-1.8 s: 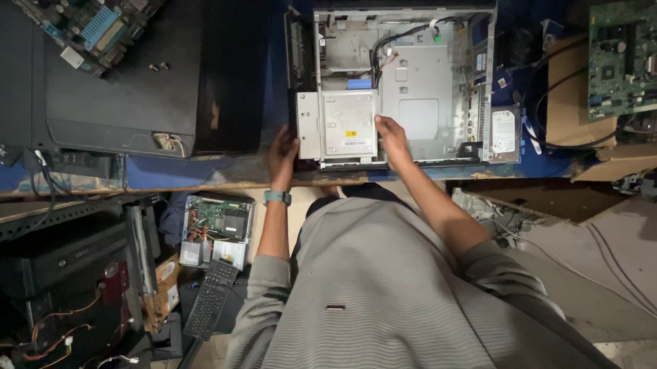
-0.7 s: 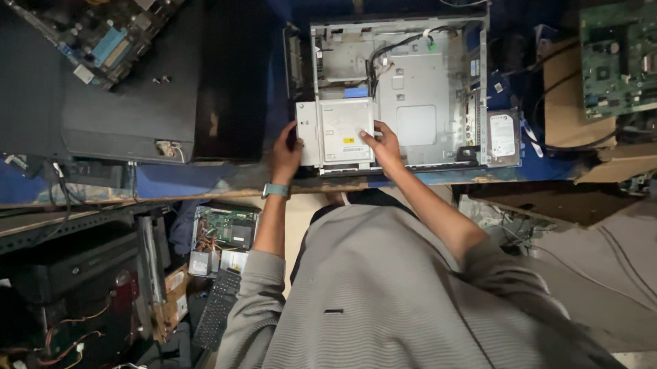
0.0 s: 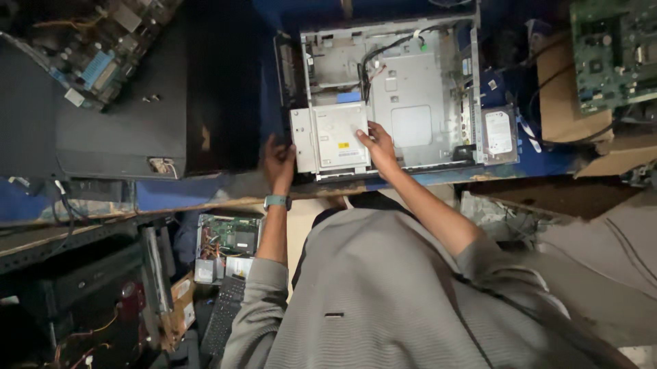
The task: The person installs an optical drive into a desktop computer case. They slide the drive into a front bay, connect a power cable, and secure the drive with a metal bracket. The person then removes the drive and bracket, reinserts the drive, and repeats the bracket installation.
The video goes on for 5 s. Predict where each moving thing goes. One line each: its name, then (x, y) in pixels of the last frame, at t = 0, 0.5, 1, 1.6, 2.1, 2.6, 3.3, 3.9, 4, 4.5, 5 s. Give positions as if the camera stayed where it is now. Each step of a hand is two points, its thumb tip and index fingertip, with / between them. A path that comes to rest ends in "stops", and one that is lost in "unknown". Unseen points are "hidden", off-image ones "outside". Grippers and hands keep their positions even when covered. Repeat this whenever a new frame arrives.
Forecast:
silver optical drive: (328, 137) (334, 136) (336, 136) (338, 135) (347, 135) stops
left hand: (297, 145)/(273, 130) (299, 138)/(286, 126) (293, 137)/(275, 120) (317, 149)/(299, 115) (314, 143)/(301, 106) (314, 142)/(302, 108) (302, 157)/(295, 143) (327, 176)/(313, 148) (327, 176)/(313, 147) (318, 162)/(304, 140) (306, 160)/(296, 150)
right hand: (357, 130)/(364, 119) (367, 119)/(366, 118) (368, 120)/(366, 118) (369, 141)/(363, 130) (370, 139)/(366, 130) (369, 140)/(366, 130) (371, 132)/(377, 111) (354, 117)/(346, 93) (356, 116)/(347, 92) stops

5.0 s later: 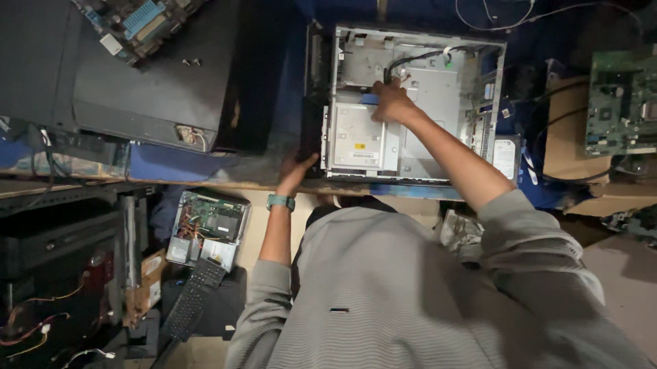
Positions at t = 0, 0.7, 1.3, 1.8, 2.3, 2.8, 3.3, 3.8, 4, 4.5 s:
black front bezel with mesh grille: (315, 97) (315, 98) (315, 97) (316, 97) (322, 97) (316, 98) (324, 97) stops
left hand: (317, 154)/(308, 143) (319, 160)/(314, 154) (323, 158)/(320, 154) (324, 144)/(307, 125) (328, 143)/(314, 126) (313, 137)/(302, 122) (322, 142)/(315, 127) (331, 150)/(318, 132) stops
right hand: (374, 120)/(373, 89) (374, 121)/(375, 92) (374, 121)/(375, 93) (374, 120)/(375, 93) (375, 120)/(377, 95) (373, 119)/(376, 93) (372, 120)/(372, 93) (372, 120)/(384, 92) (380, 117)/(388, 115) (393, 130)/(388, 133)

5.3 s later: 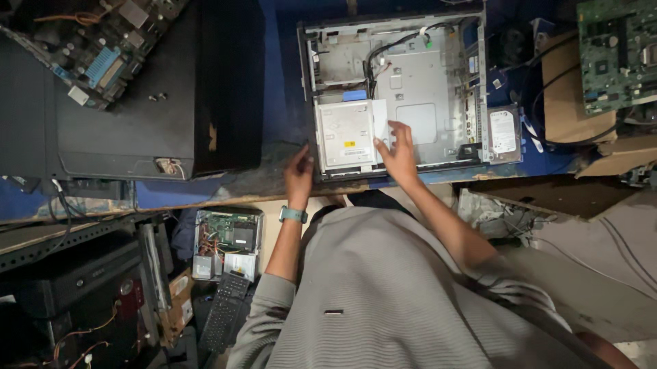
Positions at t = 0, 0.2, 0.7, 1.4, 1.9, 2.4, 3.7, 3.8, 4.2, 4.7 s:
left hand: (311, 160)/(307, 147) (311, 158)/(308, 149) (326, 154)/(307, 141) (320, 147)/(304, 134) (324, 149)/(306, 129) (323, 147)/(305, 130) stops
right hand: (376, 143)/(391, 122) (372, 143)/(388, 121) (333, 191)/(339, 177) (330, 183)/(332, 175) (329, 185)/(336, 175) (301, 100)/(315, 90) (300, 105)/(319, 100) (302, 104)/(320, 103) (306, 103)/(324, 95) (294, 34)/(317, 40)

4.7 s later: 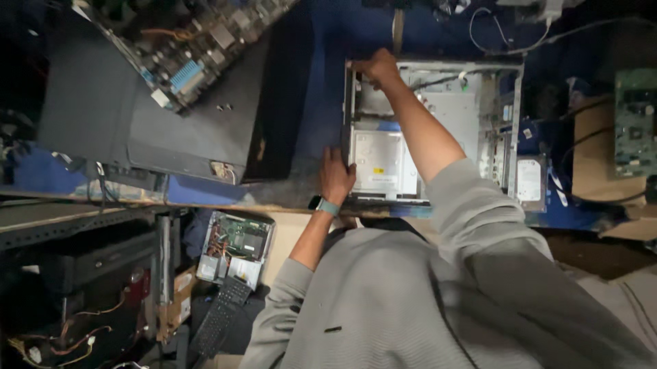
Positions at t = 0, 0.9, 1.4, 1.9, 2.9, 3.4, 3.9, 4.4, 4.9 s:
black front bezel with mesh grille: (348, 128) (348, 125) (346, 124) (347, 124) (324, 136) (322, 136) (319, 137) (331, 127) (379, 116)
left hand: (353, 166)/(337, 148) (356, 158)/(334, 137) (354, 141)/(341, 123) (352, 140)/(345, 119) (319, 171)/(302, 150) (317, 175)/(302, 153) (305, 169)/(296, 152) (316, 174)/(307, 159) (355, 164)/(344, 146)
right hand: (344, 64)/(364, 71) (341, 68)/(365, 68) (388, 96)/(398, 96) (350, 119)/(355, 111) (416, 151)/(418, 144) (423, 162)/(426, 153) (423, 167)/(427, 160) (405, 172)/(405, 164) (406, 150)/(401, 150)

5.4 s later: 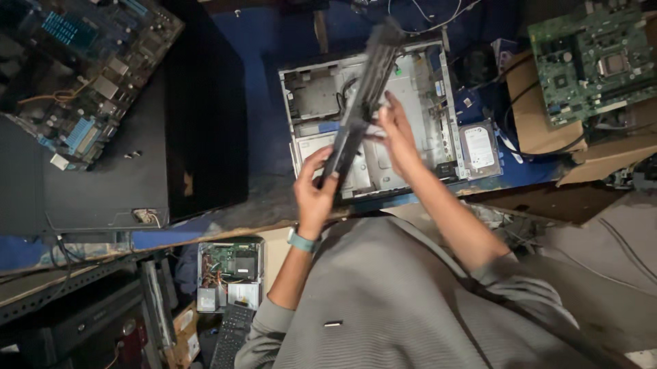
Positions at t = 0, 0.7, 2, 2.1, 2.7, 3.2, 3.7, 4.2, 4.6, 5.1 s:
black front bezel with mesh grille: (359, 111) (402, 112) (487, 111) (485, 110) (483, 115) stops
small screw: hidden hidden hidden hidden (361, 106) (382, 115) (424, 122) hidden hidden hidden
left hand: (333, 172)/(329, 150) (303, 157)/(303, 141) (268, 177)/(269, 168) (271, 176)/(270, 168) (300, 166)/(288, 162) (299, 169)/(290, 164) (299, 167)/(287, 164) (298, 168)/(287, 163) (297, 169)/(287, 166) (290, 174)/(291, 173)
right hand: (387, 108)/(386, 91) (449, 98)/(382, 92) (460, 117)/(516, 92) (459, 107)/(500, 93) (357, 109)/(359, 107) (385, 117)/(387, 111) (430, 121)/(428, 113) (498, 116)/(499, 112) (493, 108)/(495, 105) (442, 145)/(444, 138)

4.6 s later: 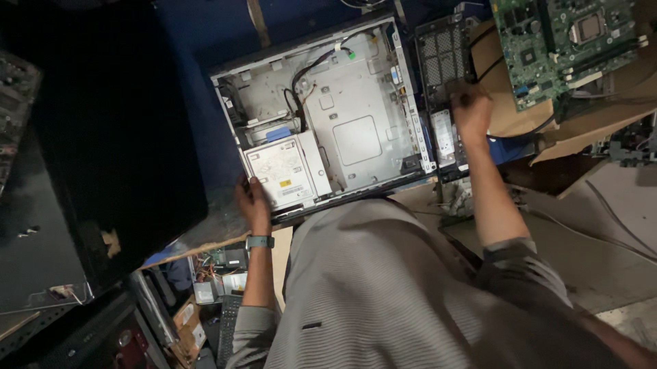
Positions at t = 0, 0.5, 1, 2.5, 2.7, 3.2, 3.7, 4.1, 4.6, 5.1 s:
silver optical drive: (287, 170) (287, 170) (288, 171) (261, 179) (262, 179) (266, 183) (262, 184) (256, 186) (250, 187) (243, 190)
left hand: (254, 179)/(243, 175) (248, 184)/(251, 180) (251, 182)/(248, 171) (230, 179)/(231, 170) (232, 179)/(236, 171) (243, 174)/(248, 174) (233, 174)/(245, 178) (226, 174)/(239, 178) (215, 179)/(229, 189) (207, 183)/(216, 176)
right hand: (457, 91)/(459, 86) (400, 144)/(402, 136) (306, 178)/(313, 157) (302, 174)/(314, 181) (304, 174)/(314, 180) (306, 175)/(317, 172) (247, 172)/(236, 154) stops

